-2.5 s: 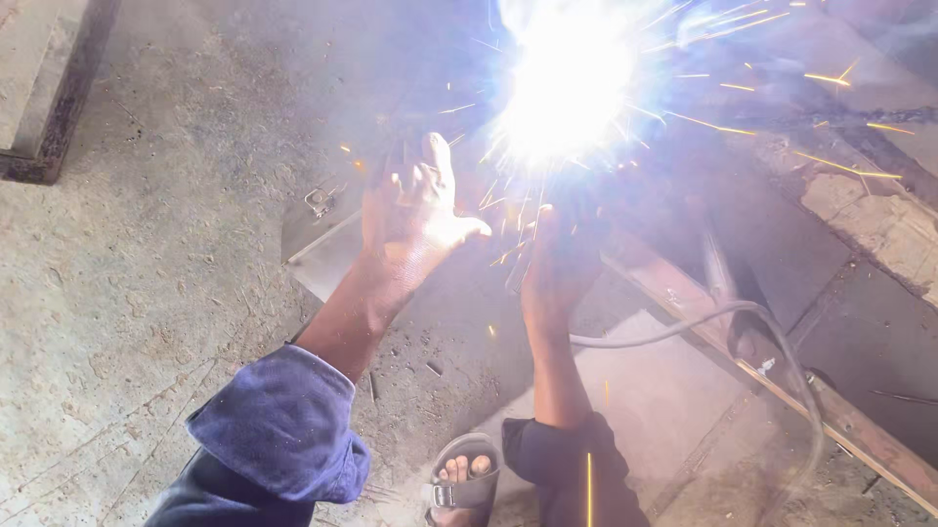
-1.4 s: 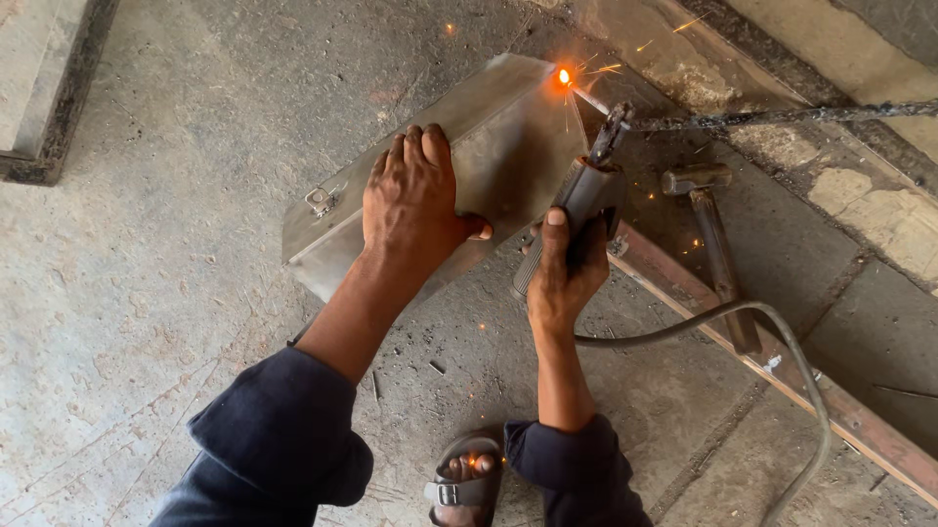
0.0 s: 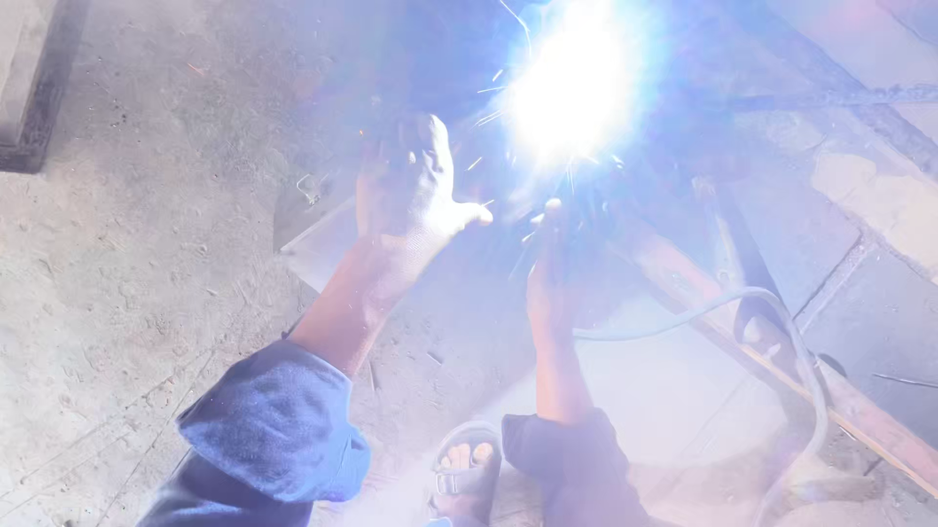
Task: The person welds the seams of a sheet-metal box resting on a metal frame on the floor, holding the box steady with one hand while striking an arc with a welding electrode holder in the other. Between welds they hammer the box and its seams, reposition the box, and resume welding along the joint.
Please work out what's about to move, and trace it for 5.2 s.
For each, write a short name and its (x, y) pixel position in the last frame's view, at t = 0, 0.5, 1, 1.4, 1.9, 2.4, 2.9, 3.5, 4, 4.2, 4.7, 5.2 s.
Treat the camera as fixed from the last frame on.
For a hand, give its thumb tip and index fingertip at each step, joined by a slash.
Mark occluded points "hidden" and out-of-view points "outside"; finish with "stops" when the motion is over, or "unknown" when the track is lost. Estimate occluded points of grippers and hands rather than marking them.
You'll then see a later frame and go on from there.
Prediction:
black welding electrode holder: (579, 198) (580, 194) (578, 200) (578, 201) (579, 204) (589, 201) (582, 204) (582, 206) (584, 211) (586, 212) stops
right hand: (554, 209)/(554, 204) (557, 207)/(565, 193) (557, 207)/(564, 191) (561, 208)/(570, 192) (561, 212)/(558, 208) (567, 214)/(583, 191) (564, 212)/(569, 193) (564, 218)/(561, 206) (565, 221)/(564, 214) (567, 221)/(572, 209) (569, 228)/(566, 217) (570, 229)/(565, 222)

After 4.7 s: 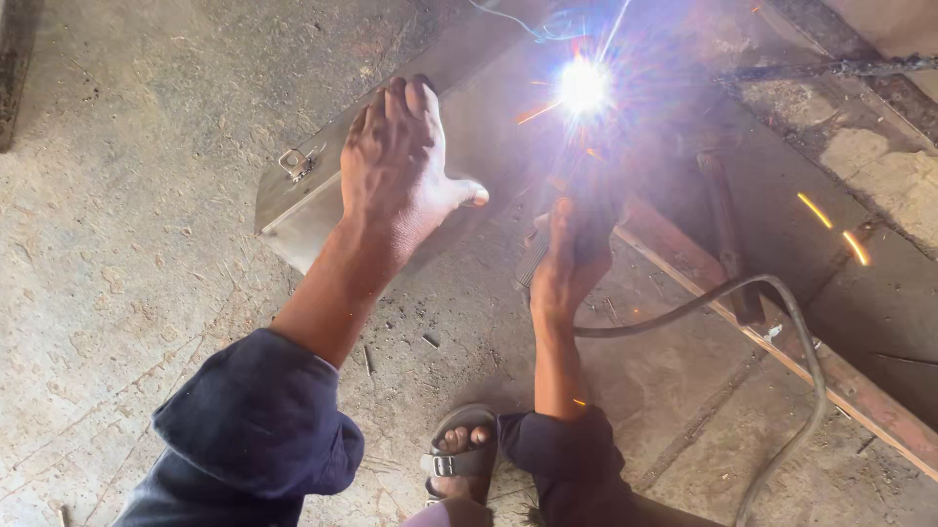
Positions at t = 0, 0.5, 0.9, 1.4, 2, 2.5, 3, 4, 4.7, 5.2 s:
sheet-metal box with hinged lid: (425, 138) (425, 137) (426, 140) (427, 139) (426, 139) (426, 139) (427, 140) (435, 143) (439, 169) (457, 181)
black welding electrode holder: (586, 192) (589, 195) (588, 199) (589, 202) (591, 206) (593, 209) (594, 212) (647, 246) (856, 306) (862, 305)
left hand: (483, 195)/(420, 97) (483, 194)/(420, 97) (482, 193)/(417, 92) (484, 192)/(420, 101) (483, 192)/(419, 102) (481, 193)/(417, 107) (483, 191)/(417, 100) (475, 195)/(410, 91) (446, 189)/(411, 91) (480, 224)/(425, 109)
right hand: (568, 208)/(565, 196) (569, 208)/(565, 201) (566, 219)/(577, 199) (570, 219)/(571, 207) (568, 222)/(569, 216) (569, 222)/(590, 198) (573, 221)/(585, 204) (631, 239)/(638, 233) (812, 262)/(846, 267) (480, 236)/(490, 203)

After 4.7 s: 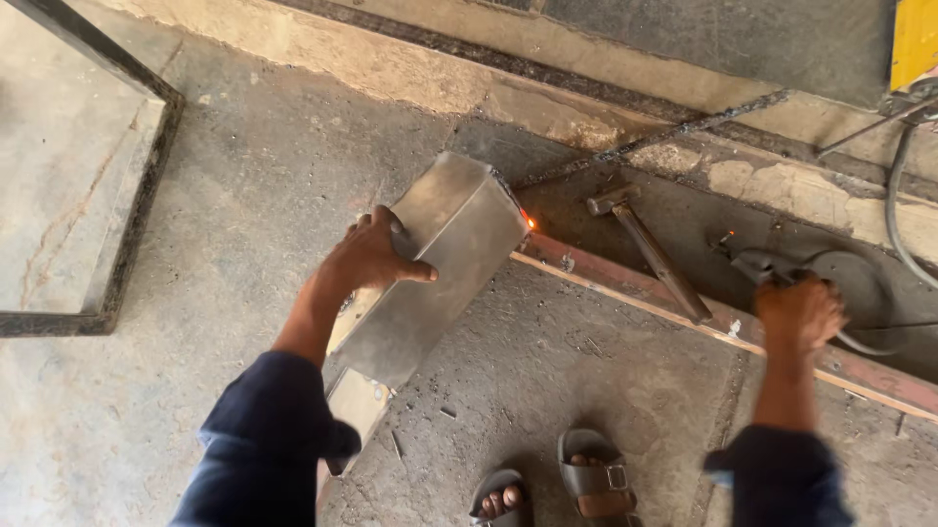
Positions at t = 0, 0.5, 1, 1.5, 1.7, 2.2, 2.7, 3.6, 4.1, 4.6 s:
sheet-metal box with hinged lid: (425, 271) (439, 275) (408, 246) (431, 238) (429, 239) (431, 238) (437, 244) (443, 252) (430, 259) (419, 265)
hammer: (645, 244) (645, 244) (645, 244) (645, 244) (645, 244) (645, 244) (645, 244) (645, 244) (640, 243) (627, 258)
left hand: (432, 282)/(395, 224) (464, 303)/(406, 232) (456, 277)/(389, 220) (470, 261)/(384, 191) (351, 287)/(333, 270) (348, 366)/(342, 362) (296, 324)/(292, 321) (465, 288)/(399, 196) (430, 270)/(389, 200) (444, 292)/(378, 219)
right hand: (754, 270)/(785, 266) (463, 309)/(471, 287) (420, 293)/(427, 286) (437, 271)/(452, 266) (440, 263)/(449, 252) (437, 258)/(451, 245) (452, 274)/(456, 264) (430, 297)/(467, 271) (625, 247)/(649, 237) (614, 229)/(614, 240)

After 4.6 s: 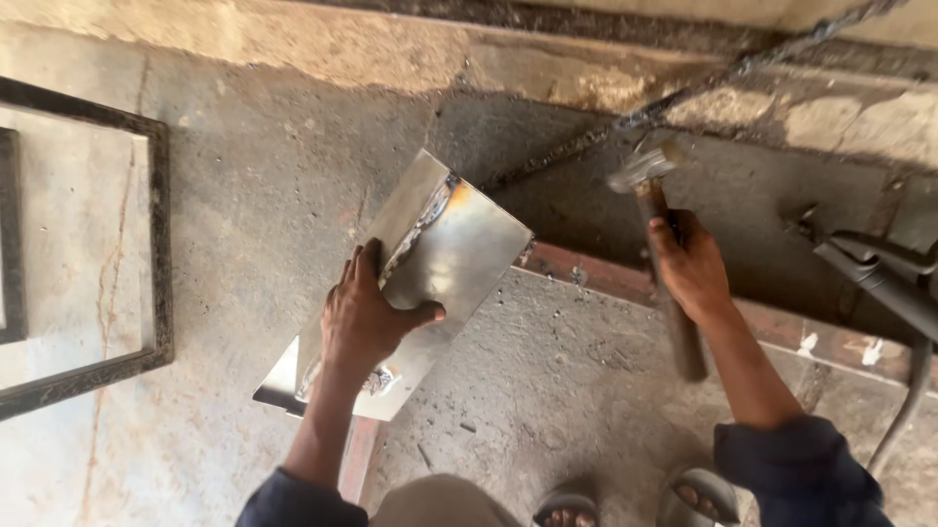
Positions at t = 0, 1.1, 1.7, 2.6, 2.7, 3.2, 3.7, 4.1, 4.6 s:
sheet-metal box with hinged lid: (415, 285) (420, 281) (425, 277) (420, 281) (420, 281) (414, 294) (433, 291) (444, 293) (429, 307)
black welding electrode holder: (879, 278) (879, 278) (879, 278) (879, 278) (879, 278) (879, 278) (879, 278) (878, 290) outside
hammer: (663, 249) (584, 256) (578, 230) (581, 275) (591, 277) (705, 233) (760, 248) stops
left hand: (444, 314)/(365, 239) (464, 323)/(385, 244) (473, 319)/(392, 241) (469, 320)/(387, 239) (467, 321)/(389, 243) (458, 320)/(382, 248) (491, 319)/(420, 270) (499, 325)/(441, 270) (456, 390)/(390, 313)
right hand: (646, 210)/(653, 213) (585, 225)/(581, 243) (575, 202)/(574, 217) (579, 235)/(579, 245) (583, 240)/(585, 255) (685, 242)/(725, 211) (932, 260)/outside (824, 232)/(882, 227) outside

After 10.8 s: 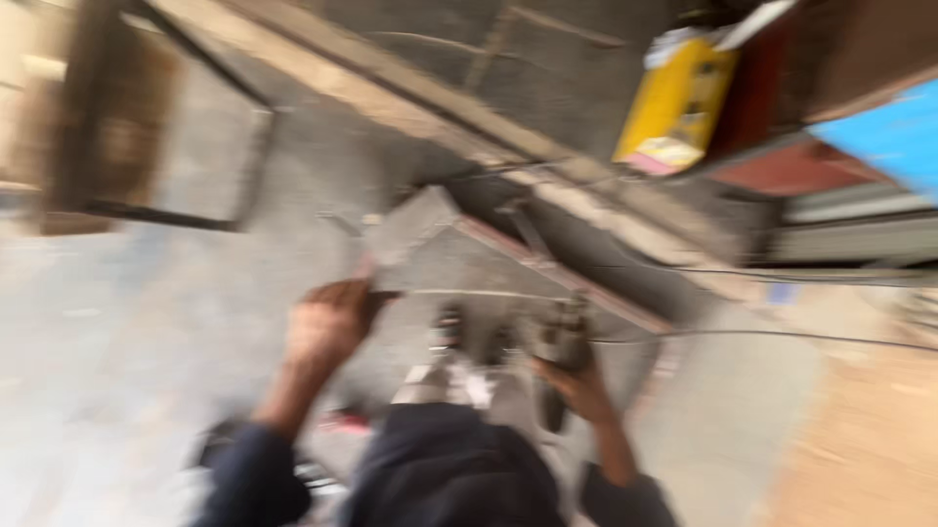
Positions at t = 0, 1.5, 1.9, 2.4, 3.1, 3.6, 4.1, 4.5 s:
sheet-metal box with hinged lid: (410, 227) (400, 217) (398, 211) (393, 198) (394, 196) (407, 193) (399, 195) (397, 193)
black welding electrode holder: (560, 363) hidden (581, 305) (558, 315) (502, 289) (535, 292) (508, 284) (490, 272)
long welding electrode rod: (440, 293) hidden (539, 248) (544, 237) (489, 222) (532, 211) (503, 216) (475, 207)
left hand: (386, 300)/(369, 273) (404, 239)/(382, 192) (400, 211)/(388, 182) (404, 198)/(385, 178) (409, 212)/(383, 179) (424, 202)/(390, 173) (419, 204)/(384, 177) (414, 209)/(380, 187)
right hand: (531, 361)/(547, 325) (560, 311)/(586, 311) (555, 291)/(580, 291) (550, 294)/(573, 293) (487, 285)/(519, 271) (525, 267)/(553, 262) (496, 278)/(525, 268) (475, 267)/(500, 258)

